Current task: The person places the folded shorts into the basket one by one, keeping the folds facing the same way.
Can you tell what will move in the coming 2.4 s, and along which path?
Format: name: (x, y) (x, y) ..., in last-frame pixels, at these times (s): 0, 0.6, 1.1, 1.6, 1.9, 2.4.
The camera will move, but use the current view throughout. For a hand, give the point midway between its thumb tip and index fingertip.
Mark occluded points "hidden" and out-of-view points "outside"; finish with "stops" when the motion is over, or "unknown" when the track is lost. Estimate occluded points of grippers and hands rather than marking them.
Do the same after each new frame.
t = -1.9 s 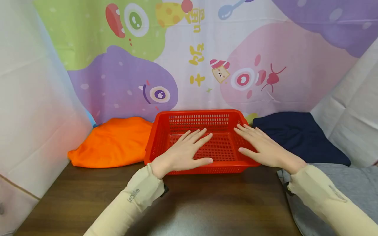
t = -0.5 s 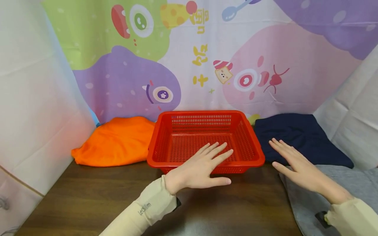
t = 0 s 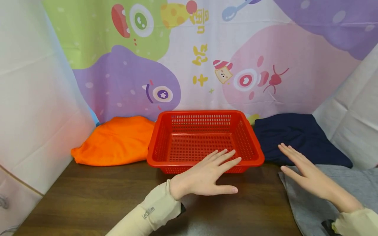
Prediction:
left hand: (235, 170) (240, 178) (246, 187) (250, 194) (256, 197) (264, 201)
right hand: (272, 154) (284, 160) (290, 164) (301, 165) (308, 168) (317, 172)

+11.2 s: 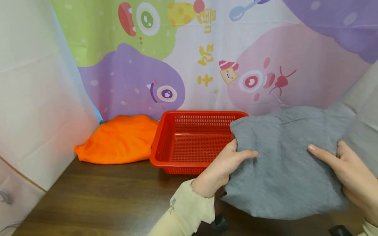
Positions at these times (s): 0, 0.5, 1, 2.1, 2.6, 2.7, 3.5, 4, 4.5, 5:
gray folded shorts: (288, 163) (262, 151) (246, 143) (219, 129) (212, 122) (211, 125) (210, 139) (208, 140) stops
left hand: (250, 145) (230, 134) (215, 128) (193, 114) (188, 113) (188, 116) (187, 130) (182, 130) (178, 128) (177, 130)

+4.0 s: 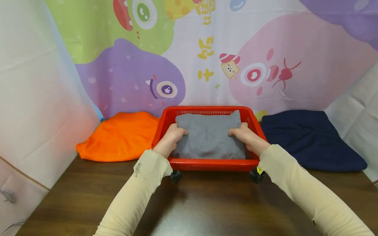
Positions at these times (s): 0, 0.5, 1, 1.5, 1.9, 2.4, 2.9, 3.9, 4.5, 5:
left hand: (182, 127) (179, 125) (178, 127) (189, 134) (190, 143) (187, 150) (190, 140) (216, 132) (230, 139) (247, 147)
right hand: (230, 129) (232, 128) (235, 128) (223, 136) unknown

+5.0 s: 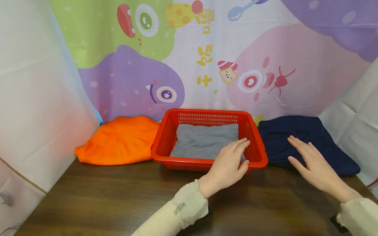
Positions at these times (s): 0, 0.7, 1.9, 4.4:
navy folded shorts: (305, 143) (305, 143) (305, 143) (304, 171)
left hand: (244, 150) (267, 171) (280, 190) (283, 201)
right hand: (281, 147) (298, 150) (313, 162) (343, 183)

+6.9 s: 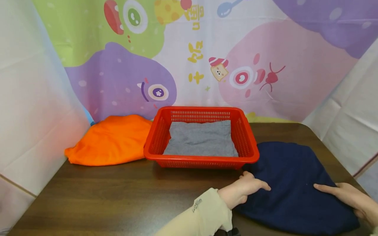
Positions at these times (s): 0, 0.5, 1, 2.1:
left hand: (253, 178) (257, 180) (255, 178) (263, 185)

